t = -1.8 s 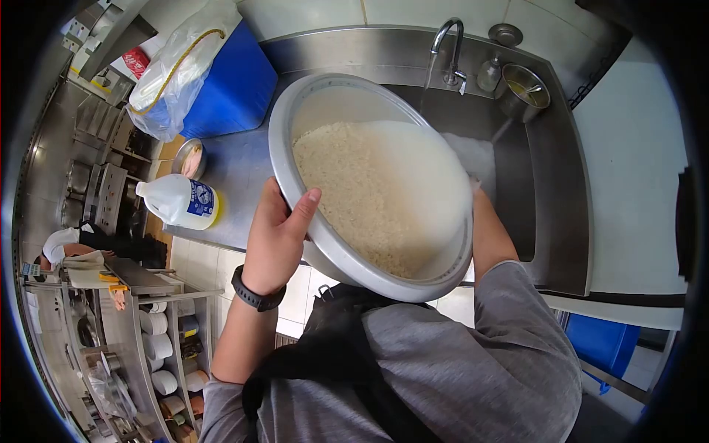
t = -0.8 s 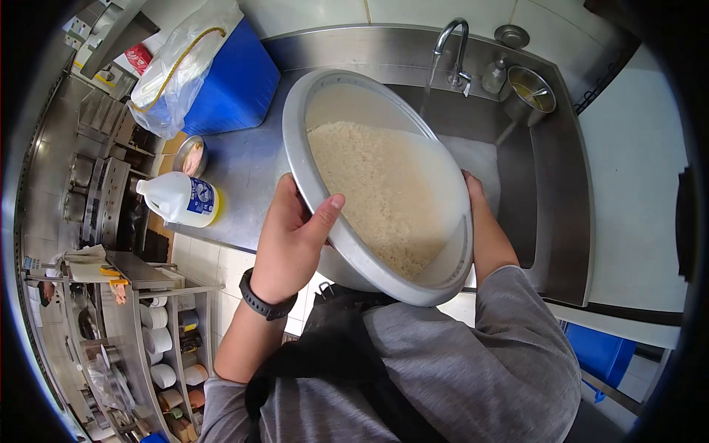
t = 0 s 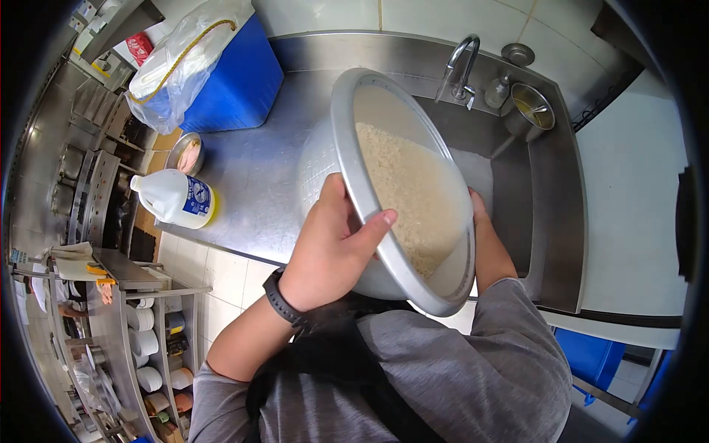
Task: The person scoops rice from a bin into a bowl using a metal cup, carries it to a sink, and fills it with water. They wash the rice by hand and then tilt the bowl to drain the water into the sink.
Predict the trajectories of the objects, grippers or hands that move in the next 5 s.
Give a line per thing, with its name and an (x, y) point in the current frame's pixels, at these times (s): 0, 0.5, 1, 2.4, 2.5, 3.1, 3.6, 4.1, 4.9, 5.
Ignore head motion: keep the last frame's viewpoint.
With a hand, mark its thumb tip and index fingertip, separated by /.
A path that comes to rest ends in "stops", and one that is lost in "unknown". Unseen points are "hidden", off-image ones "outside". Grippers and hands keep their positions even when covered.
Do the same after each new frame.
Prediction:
large metal bowl of rice: (390, 192) (359, 195) (355, 122) (361, 106) stops
left hand: (387, 208)/(368, 187) (269, 199)/(270, 184) (276, 126)/(267, 123) (285, 116)/(268, 110) stops
right hand: (460, 183)/(454, 182) (476, 193)/(466, 180) (450, 111)/(457, 95) (459, 77)/(459, 74) stops

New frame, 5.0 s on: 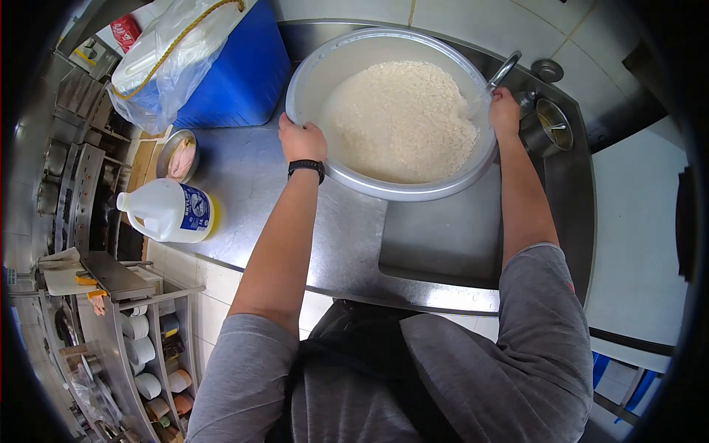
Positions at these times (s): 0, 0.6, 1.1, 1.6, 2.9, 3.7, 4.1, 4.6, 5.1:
right hand: (497, 90)/(495, 88) (497, 90)/(495, 88) (497, 90)/(496, 88) (497, 90)/(495, 88) (484, 93)/(495, 90) (481, 91)/(495, 90) (495, 88)/(496, 88) (498, 89)/(496, 88) unknown

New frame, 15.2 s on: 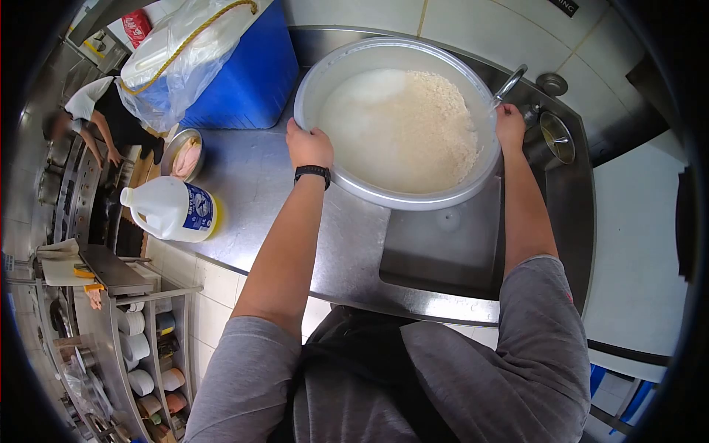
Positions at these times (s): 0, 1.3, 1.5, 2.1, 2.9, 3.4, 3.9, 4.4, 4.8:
right hand: (498, 101)/(501, 104) (435, 136)/(448, 115) (419, 140)/(435, 120) (368, 144)/(373, 138) (408, 188)/(407, 187) (372, 119)/(376, 112) (447, 172)/(444, 172) (370, 130)/(371, 129) (409, 106)/(410, 98)

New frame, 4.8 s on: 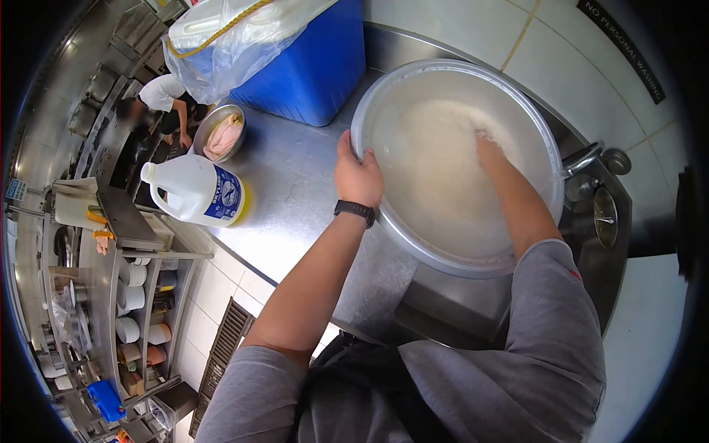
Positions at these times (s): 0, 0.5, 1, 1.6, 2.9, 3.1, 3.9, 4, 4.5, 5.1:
left hand: (367, 149)/(346, 132) (367, 148)/(345, 131) (368, 148)/(348, 130) (367, 148)/(347, 131) (391, 160)/(381, 145) (384, 163)/(376, 143) (392, 154)/(386, 153) (394, 156)/(387, 157) (374, 157)/(390, 150) (370, 160)/(391, 150)
right hand: (473, 143)/(476, 134) (433, 215)/(428, 199) (497, 187)/(496, 177) (401, 144)/(400, 144) (491, 183)/(495, 183) (465, 224)/(467, 217) (486, 154)/(491, 147) (493, 171)/(496, 163) (412, 216)/(411, 210) (485, 153)/(494, 151)

